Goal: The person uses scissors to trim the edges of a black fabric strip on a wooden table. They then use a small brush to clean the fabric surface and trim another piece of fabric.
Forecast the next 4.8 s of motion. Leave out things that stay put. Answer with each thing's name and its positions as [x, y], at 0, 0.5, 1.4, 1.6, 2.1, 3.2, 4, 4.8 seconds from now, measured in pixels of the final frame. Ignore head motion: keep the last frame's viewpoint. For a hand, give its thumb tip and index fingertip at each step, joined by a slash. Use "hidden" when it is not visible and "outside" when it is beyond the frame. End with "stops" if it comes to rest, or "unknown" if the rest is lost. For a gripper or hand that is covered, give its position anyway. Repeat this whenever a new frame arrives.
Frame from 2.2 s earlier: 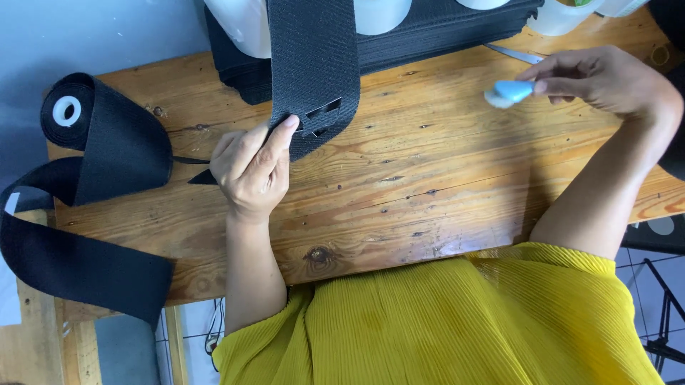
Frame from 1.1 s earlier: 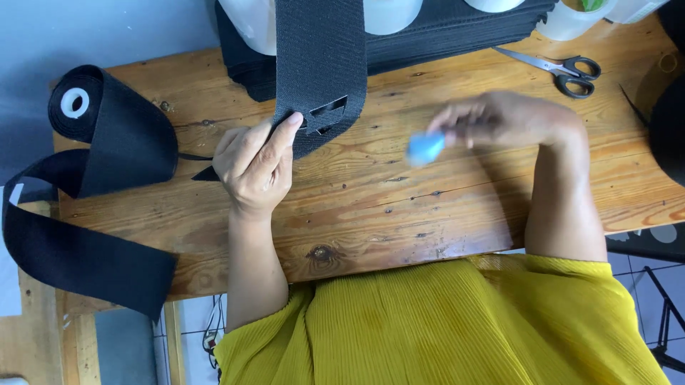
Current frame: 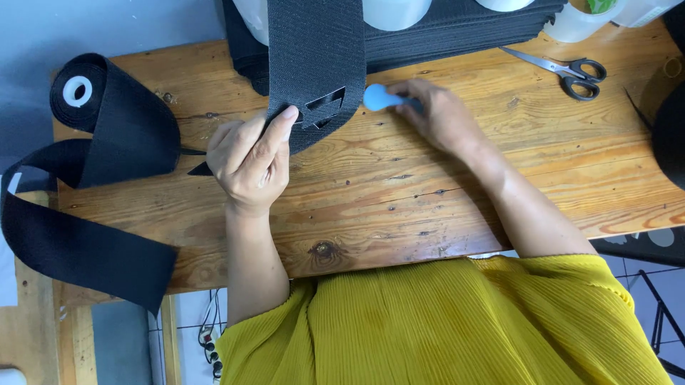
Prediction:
small blue brush: [390, 99] [400, 132] [540, 93] [502, 111] [537, 72] [420, 121] [418, 135] [476, 59]
black fabric strip with logo cutout: [321, 103] [324, 101] [328, 103] [327, 100] [331, 103] [337, 106] [337, 107] [412, 192]
left hand: [281, 125]/[294, 112] [282, 124]/[296, 112] [288, 120]/[297, 112] [286, 117]/[297, 108] [292, 120]/[301, 112] [295, 124]/[312, 115] [296, 126]/[316, 115] [366, 203]/[390, 209]
right hand: [397, 109]/[388, 94] [404, 140]/[396, 124] [555, 90]/[552, 88] [521, 106]/[506, 101] [550, 75]/[543, 67] [427, 122]/[420, 109] [422, 155]/[411, 134] [485, 69]/[465, 26]

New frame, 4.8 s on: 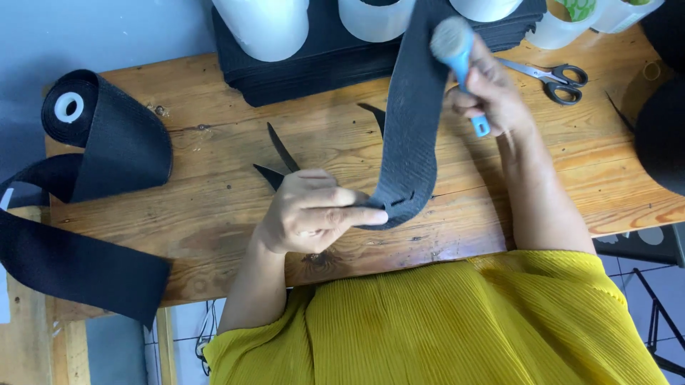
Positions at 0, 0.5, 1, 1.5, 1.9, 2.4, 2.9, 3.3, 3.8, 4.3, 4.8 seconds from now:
small blue brush: [462, 66] [461, 88] [474, 89] [441, 92] [351, 146] hidden hidden hidden [469, 59] [445, 92] [408, 134]
black fabric strip with logo cutout: [402, 198] [342, 172] [248, 155] [255, 128] [223, 129] [330, 129] [355, 155] [349, 158] [347, 154] [359, 146] [354, 149]
plain black fabric strip: [283, 150] [262, 128] [330, 149] [343, 139] [345, 148] [493, 180] [463, 163] [439, 153] [405, 172] stops
left hand: [358, 210]/[382, 215] [295, 166]/[304, 164] [200, 168]/[193, 164] [212, 142]/[203, 127] [168, 155]/[146, 141] [261, 140]/[252, 112] [303, 147]/[316, 128] [314, 156]/[317, 116] [317, 150]/[335, 117] [356, 188]/[361, 123] [358, 182]/[360, 135]
right hand: [470, 76]/[450, 35] [481, 80]/[449, 86] [485, 98]/[473, 80] [443, 106]/[437, 106] [376, 147]/[360, 148] [375, 170]/[360, 158] [417, 128]/[401, 101] [449, 99]/[435, 54] [466, 72]/[467, 25] [445, 108]/[441, 90] [403, 158]/[406, 132]

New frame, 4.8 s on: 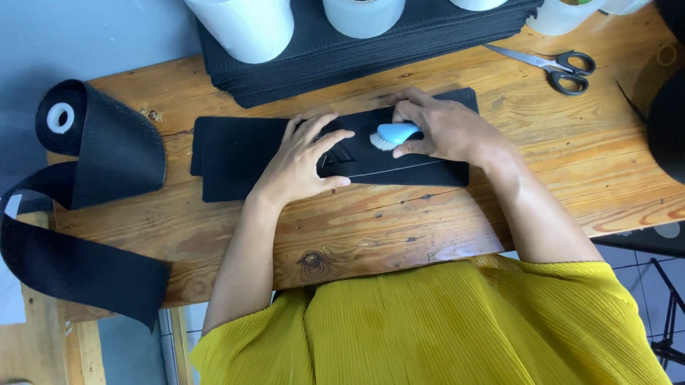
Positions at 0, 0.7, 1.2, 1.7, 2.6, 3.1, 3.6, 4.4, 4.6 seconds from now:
small blue brush: [400, 133] [396, 135] [397, 153] [395, 161] [391, 151] [429, 104] [471, 52] [498, 79] [460, 111]
black fabric strip with logo cutout: [340, 152] [343, 166] [348, 188] [347, 198] stops
plain black fabric strip: [369, 179] [369, 179] [369, 179] [322, 154] [297, 115] [308, 129] [336, 136] [363, 170] [365, 187]
left hand: [351, 182]/[351, 134] [302, 134]/[305, 118] [302, 157]/[299, 149] [306, 172]/[303, 144] [286, 126]/[286, 119] [296, 149]/[294, 140] [284, 148]/[281, 134] [275, 190]/[272, 167] [291, 199]/[286, 137]
right hand: [395, 158]/[398, 130] [408, 146]/[401, 126] [406, 158]/[395, 145] [406, 168]/[394, 153] [399, 150]/[386, 138] [409, 119]/[417, 118] [445, 62]/[460, 82] [483, 109]/[480, 94] [460, 134]/[445, 118]

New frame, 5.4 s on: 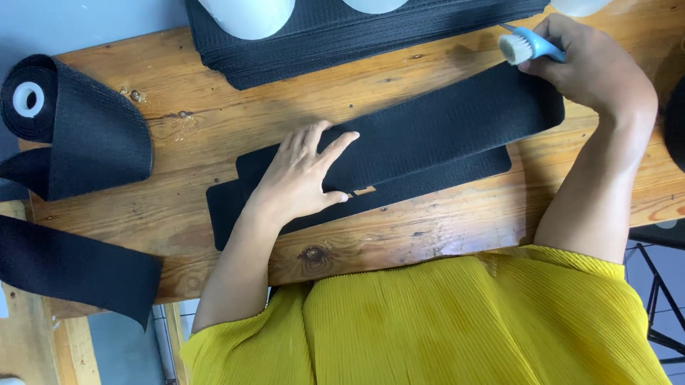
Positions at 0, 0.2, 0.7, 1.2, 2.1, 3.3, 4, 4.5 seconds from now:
small blue brush: [532, 46] [526, 50] [479, 87] [535, 47] [519, 42] [545, 27] [546, 26] [511, 49]
black fabric strip with logo cutout: [364, 197] [364, 197] [352, 196] [380, 185] [399, 158] [413, 149] [359, 168] [359, 168]
plain black fabric strip: [401, 137] [391, 137] [373, 150] [408, 135] [405, 125] [418, 114] stops
left hand: [344, 197]/[354, 133] [325, 196]/[336, 127] [318, 201]/[326, 136] [349, 185]/[354, 119] [332, 190]/[327, 114] [274, 141]/[270, 130] [248, 142]/[260, 128] [263, 149]/[262, 132]
right hand: [526, 69]/[534, 56] [515, 76]/[530, 67] [480, 112]/[477, 98] [530, 65]/[531, 62] [525, 57]/[525, 59] [550, 46]/[551, 39] [550, 47]/[548, 39] unknown

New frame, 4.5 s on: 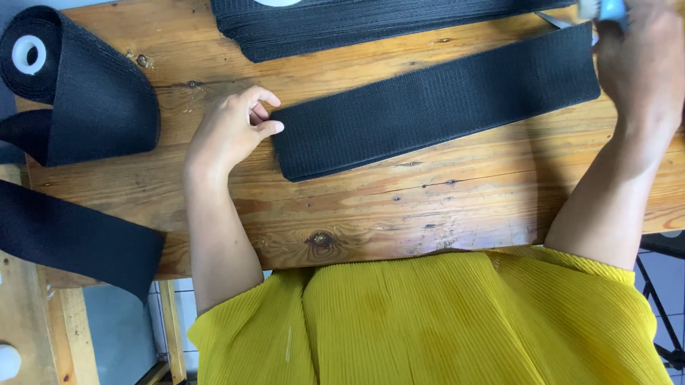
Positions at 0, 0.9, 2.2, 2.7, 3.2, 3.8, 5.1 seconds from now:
small blue brush: [547, 41] [479, 78] [480, 78] [479, 78] [471, 90] [421, 175] [435, 179]
left hand: [278, 129]/[278, 110] [275, 115]/[284, 111] [284, 108]/[277, 100] [284, 107]/[278, 99] [282, 102]/[278, 96] [281, 96]/[275, 91] [294, 100]/[294, 85]

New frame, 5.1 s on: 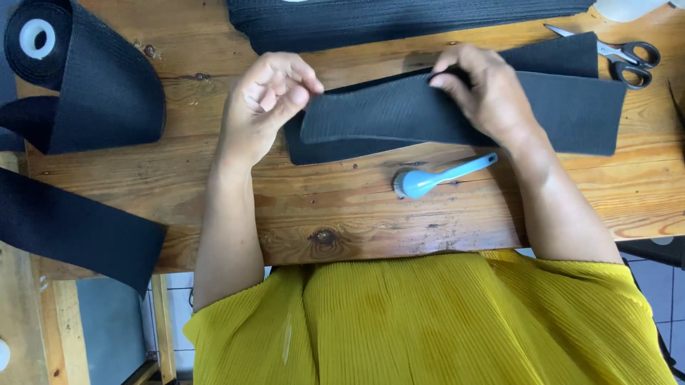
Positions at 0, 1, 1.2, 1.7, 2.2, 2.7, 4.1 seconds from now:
plain black fabric strip: [455, 110] [465, 89] [462, 90] [461, 92] [450, 89] [382, 64] [428, 49]
left hand: [311, 95]/[310, 80] [340, 109]/[333, 73] [350, 113]/[342, 91] [365, 109]/[342, 158] [341, 100]/[327, 140] [255, 68]/[262, 99] [263, 57]/[263, 36]
right hand: [432, 80]/[438, 74] [496, 43]/[501, 45] [495, 44]/[501, 44] [489, 50]/[494, 47] [479, 70]/[485, 58] [479, 90]/[497, 70] [582, 20]/[588, 19]

